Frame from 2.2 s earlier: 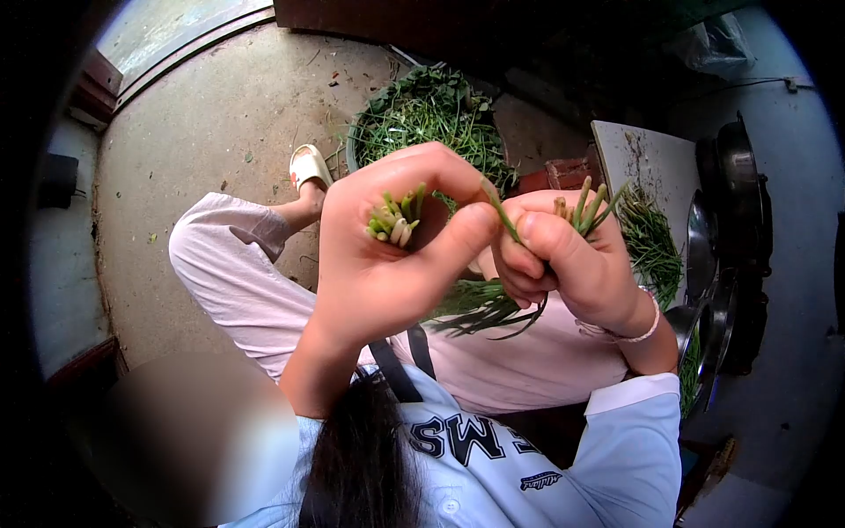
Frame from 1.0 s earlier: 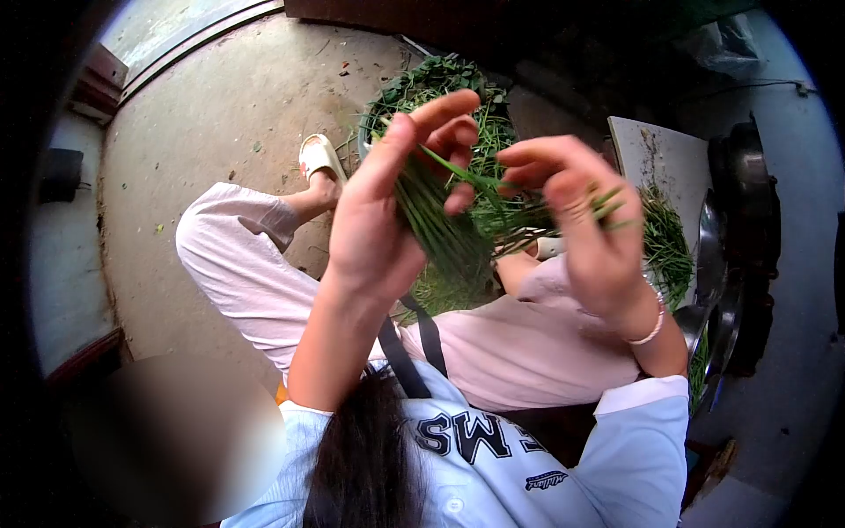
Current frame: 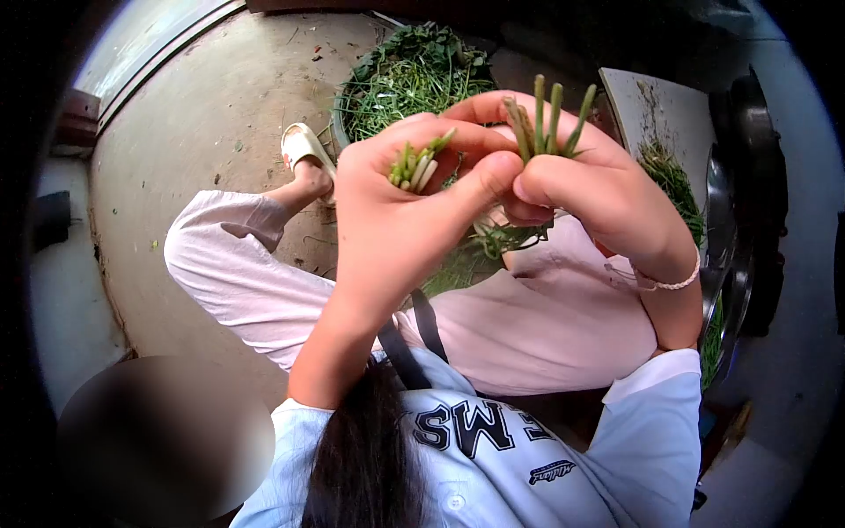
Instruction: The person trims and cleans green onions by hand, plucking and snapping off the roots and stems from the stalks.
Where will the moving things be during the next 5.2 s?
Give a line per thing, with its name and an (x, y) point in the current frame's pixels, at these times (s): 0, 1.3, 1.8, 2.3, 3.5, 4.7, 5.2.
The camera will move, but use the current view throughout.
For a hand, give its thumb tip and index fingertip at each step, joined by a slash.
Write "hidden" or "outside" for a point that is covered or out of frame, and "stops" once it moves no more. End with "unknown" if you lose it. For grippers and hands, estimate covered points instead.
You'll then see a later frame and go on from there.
bunch of trimmed green onions: (417, 169) (513, 140) (541, 135) (469, 136) (375, 148) (338, 153) (402, 151)
bunch of untrimmed green onions: (545, 148) (578, 127) (583, 125) (474, 69) (355, 65) (310, 79) (440, 108)
left hand: (504, 165)/(504, 149) (552, 147)/(528, 114) (565, 129)/(558, 143) (469, 77)/(467, 93) (346, 79)/(356, 92) (305, 90)/(312, 112) (436, 130)/(447, 146)
right hand: (510, 165)/(461, 134) (557, 113)/(548, 131) (606, 99)/(569, 106) (641, 183)/(593, 155) (591, 195)/(589, 173) (605, 160)/(606, 132) (443, 119)/(426, 93)

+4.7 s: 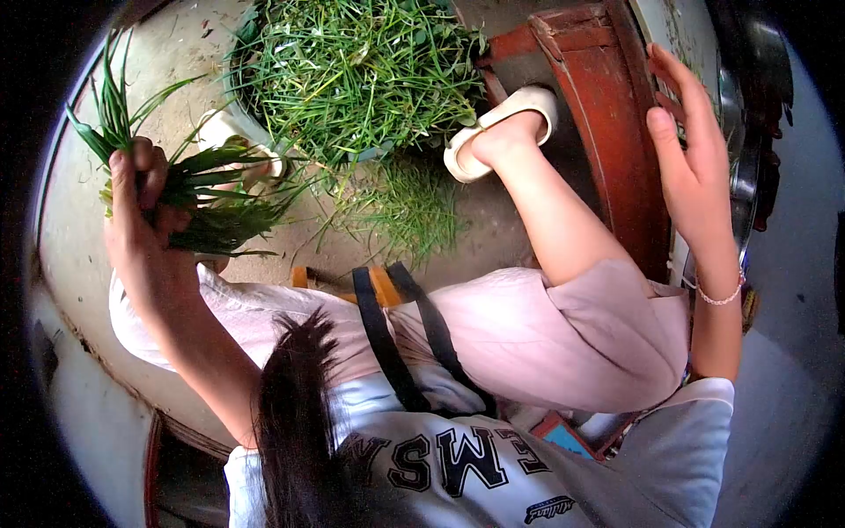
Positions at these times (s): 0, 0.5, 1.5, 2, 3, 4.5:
bunch of trimmed green onions: (211, 205) (272, 240) (264, 246) (237, 279) (202, 253) (346, 194)
bunch of untrimmed green onions: (116, 132) (313, 96) (636, 111) (587, 114) (529, 104) (533, 112)
left hand: (119, 153)/(144, 174) (323, 166)/(370, 172) (303, 158)/(386, 145) (142, 141)/(200, 141) (140, 230)/(166, 252) (359, 182)/(367, 183)
right hand: (661, 109)/(656, 59) (293, 234)/(273, 62) (668, 15)/(623, 64) (636, 10)/(601, 32) (545, 17)/(536, 59) (535, 33)/(527, 66)

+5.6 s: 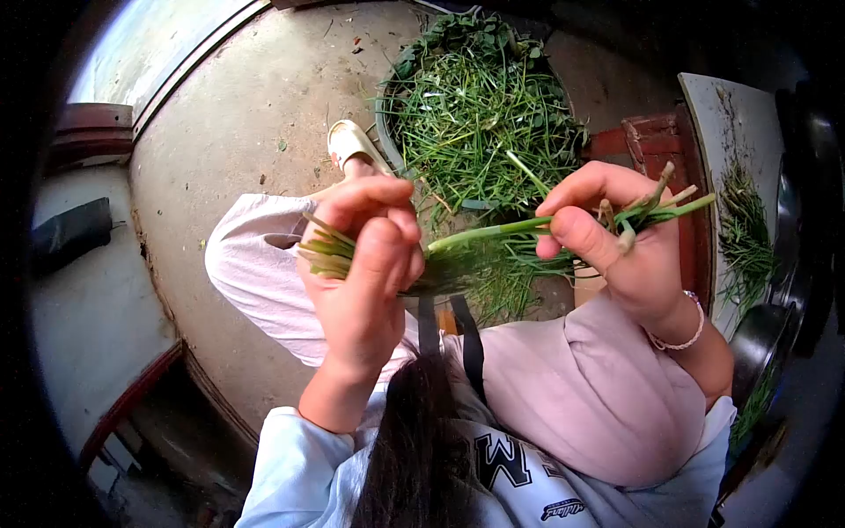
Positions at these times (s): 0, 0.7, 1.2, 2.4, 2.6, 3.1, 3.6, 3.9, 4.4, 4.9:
bunch of trimmed green onions: (416, 264) (413, 281) (380, 239) (374, 240) (379, 241) (385, 247) (393, 251) (392, 255) (398, 260) (412, 269)
bunch of untrimmed green onions: (623, 222) (591, 247) (548, 249) (590, 144) (563, 169) (549, 203) (535, 207) (537, 209) (553, 208) (554, 169)
single green onion stalk: hidden hidden hidden (426, 206) (447, 214) (468, 224) (475, 224) (472, 231) (473, 222) (484, 236)
left hand: (387, 220)/(405, 184) (495, 265)/(489, 232) (391, 184)/(438, 183) (353, 186)/(364, 176) (374, 189)/(383, 175) (455, 226)/(450, 211) (460, 225)/(454, 227) (457, 231)/(449, 234) (465, 235)/(451, 236) (470, 251)/(458, 256)
right hand: (557, 214)/(547, 214) (517, 267)/(523, 283) (490, 276)/(485, 267) (584, 120)/(564, 131) (537, 162)/(517, 181) (486, 238)/(490, 234) (486, 224)/(489, 231) (489, 235)/(488, 239) (492, 235)/(498, 218) (514, 174)/(514, 185)

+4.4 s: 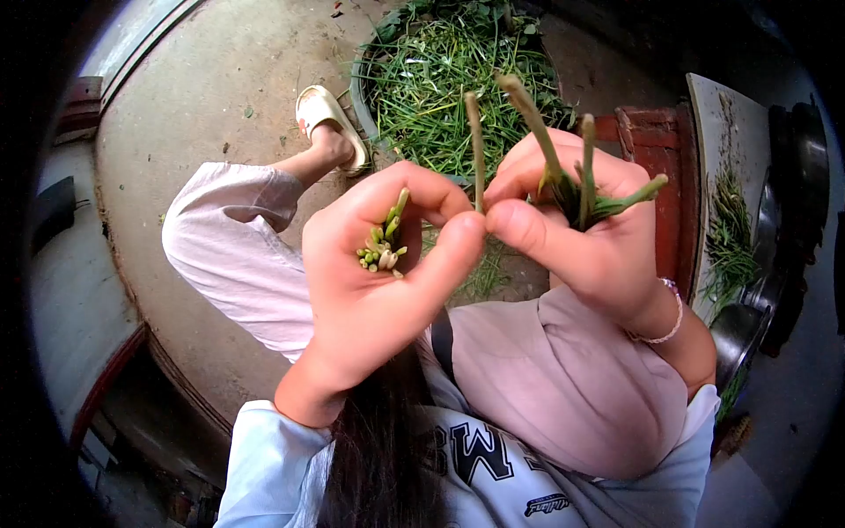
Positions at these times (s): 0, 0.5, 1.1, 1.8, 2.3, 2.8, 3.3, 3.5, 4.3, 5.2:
bunch of trimmed green onions: (384, 247) (400, 258) (388, 235) (373, 265) (377, 243) (365, 284) (366, 289) (364, 287) (397, 252) (277, 220)
bunch of untrimmed green onions: (576, 198) (583, 153) (571, 203) (549, 185) (553, 195) (547, 211) (611, 160) (673, 125) (527, 200) (601, 197)
single green onion stalk: (479, 205) (488, 221) (482, 215) (462, 224) (464, 230) (460, 233) (464, 245) (462, 246) hidden hidden
left hand: (469, 220)/(452, 220) (471, 239)/(456, 244) (476, 217)/(470, 219) (451, 237)/(434, 239) (463, 246)/(456, 234) (445, 251)/(445, 255) (445, 257)/(447, 266) (443, 258)/(451, 272) (503, 268)/(493, 218) (345, 160)/(363, 139)
right hand: (503, 223)/(508, 202) (536, 152)/(531, 165) (509, 229)/(506, 224) (528, 143)/(510, 168) (483, 212)/(472, 194) (464, 231)/(464, 226) (551, 156)/(544, 158) (629, 83)/(624, 94) (445, 243)/(444, 223) (614, 206)/(564, 196)

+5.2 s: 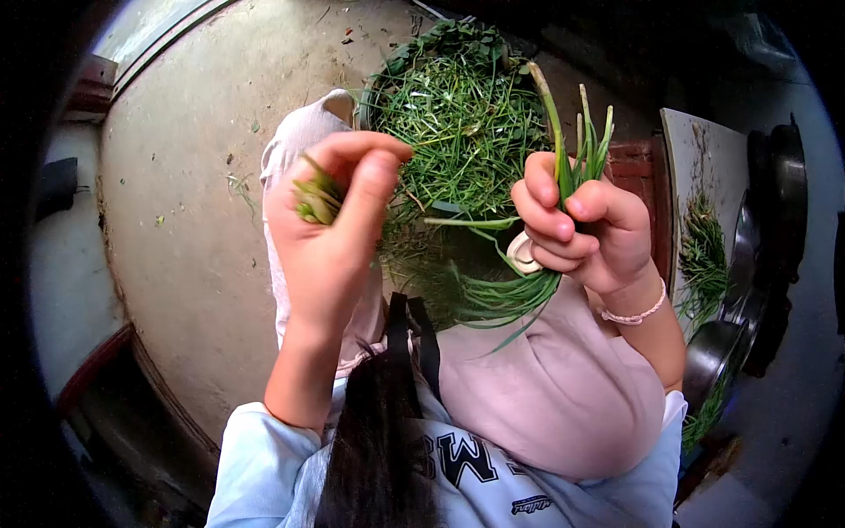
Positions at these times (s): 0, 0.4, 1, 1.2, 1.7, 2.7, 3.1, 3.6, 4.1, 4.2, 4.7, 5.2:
bunch of trimmed green onions: (323, 201) (390, 216) (371, 204) (350, 198) (374, 231) (403, 238) (393, 235) (385, 230) (314, 156) (313, 157) (388, 229) (397, 237)
bunch of untrimmed green onions: (570, 198) (572, 205) (580, 195) (599, 179) (552, 209) (536, 199) (526, 205) (507, 227) (526, 222) (535, 220) (525, 226) (524, 234)
left hand: (386, 161)/(399, 149) (466, 214)/(457, 168) (438, 178)/(447, 179) (408, 171)/(425, 178) (467, 229)/(458, 181) (336, 151)/(397, 121) (354, 154)/(413, 151) (455, 211)/(451, 211) (365, 127)/(364, 128) (366, 125)/(367, 120) (462, 202)/(451, 211) (462, 208)/(452, 218)
right hand: (581, 206)/(543, 197) (591, 187)/(573, 188) (577, 144)/(537, 147) (602, 131)/(571, 130) (481, 225)/(478, 237) (524, 176)/(494, 193) (500, 200)/(469, 219) (468, 231)/(451, 232) (490, 222)/(461, 255) (503, 213)/(468, 255) (478, 227)/(485, 213) (471, 237)/(483, 234)

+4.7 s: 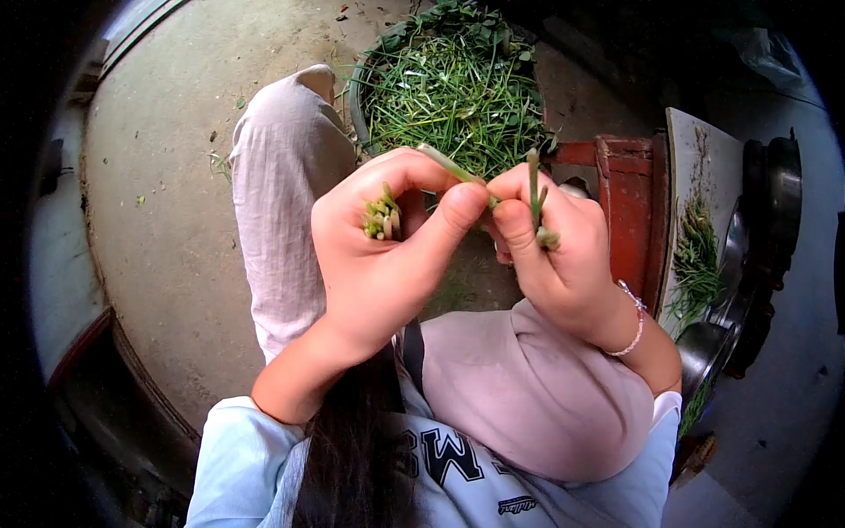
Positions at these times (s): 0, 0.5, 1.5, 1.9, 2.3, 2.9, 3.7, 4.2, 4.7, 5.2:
bunch of trimmed green onions: (383, 218) (393, 227) (385, 236) (403, 229) (427, 232) (409, 211) (393, 189) (413, 192) (421, 225) (396, 178)
bunch of untrimmed green onions: (536, 222) (536, 231) (563, 214) (555, 213) (549, 212) (543, 221) (551, 233) (597, 232) (573, 247) (587, 247)
left hand: (470, 191)/(456, 201) (470, 198)/(457, 209) (456, 201)/(450, 200) (488, 217)/(478, 199) (489, 215)/(483, 206) (484, 203)/(473, 198) (433, 153)/(426, 154) (499, 174)/(503, 157) (507, 204)/(498, 203) (459, 146)/(458, 153)
right hand: (485, 220)/(492, 204) (478, 231)/(489, 228) (553, 174)/(517, 174) (520, 202)/(510, 199) (511, 201)/(506, 201) (503, 215)/(502, 216) (499, 229)/(513, 258) (566, 220)/(566, 269) (531, 228)/(531, 261) (554, 234)/(557, 297)

